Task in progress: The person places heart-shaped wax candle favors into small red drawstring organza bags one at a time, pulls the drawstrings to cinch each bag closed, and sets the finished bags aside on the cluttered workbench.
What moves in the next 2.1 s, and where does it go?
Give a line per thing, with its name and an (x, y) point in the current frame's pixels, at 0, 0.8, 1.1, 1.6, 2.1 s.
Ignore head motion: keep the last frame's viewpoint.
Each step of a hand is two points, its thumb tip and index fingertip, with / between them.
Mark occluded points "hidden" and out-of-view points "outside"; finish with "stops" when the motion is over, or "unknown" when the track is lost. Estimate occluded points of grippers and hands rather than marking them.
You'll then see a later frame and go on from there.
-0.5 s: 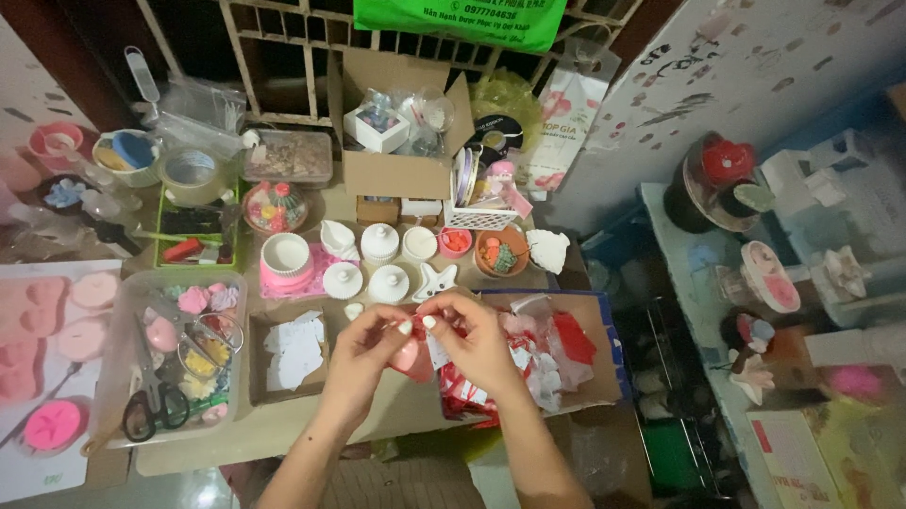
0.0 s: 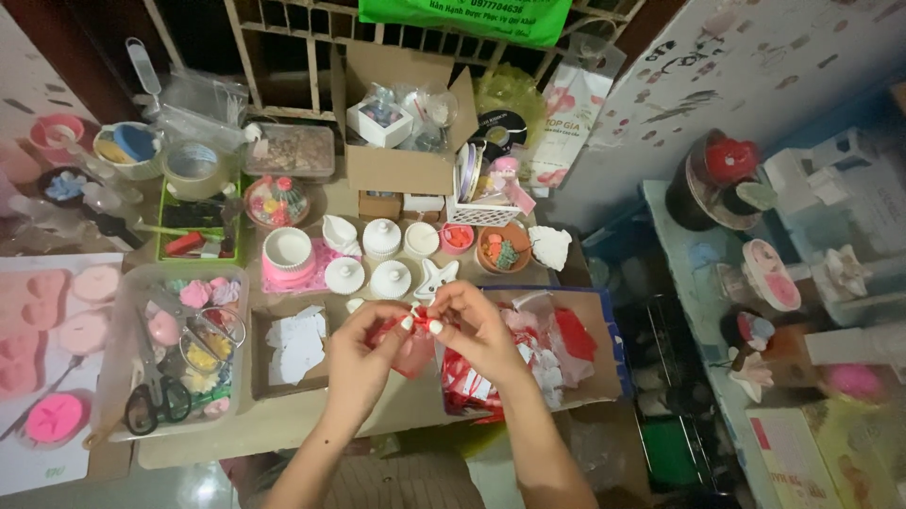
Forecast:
left hand: (406, 324)/(407, 319) (410, 331)/(419, 330) (413, 332)/(420, 328) (407, 328)/(410, 323) (423, 343)/(413, 339)

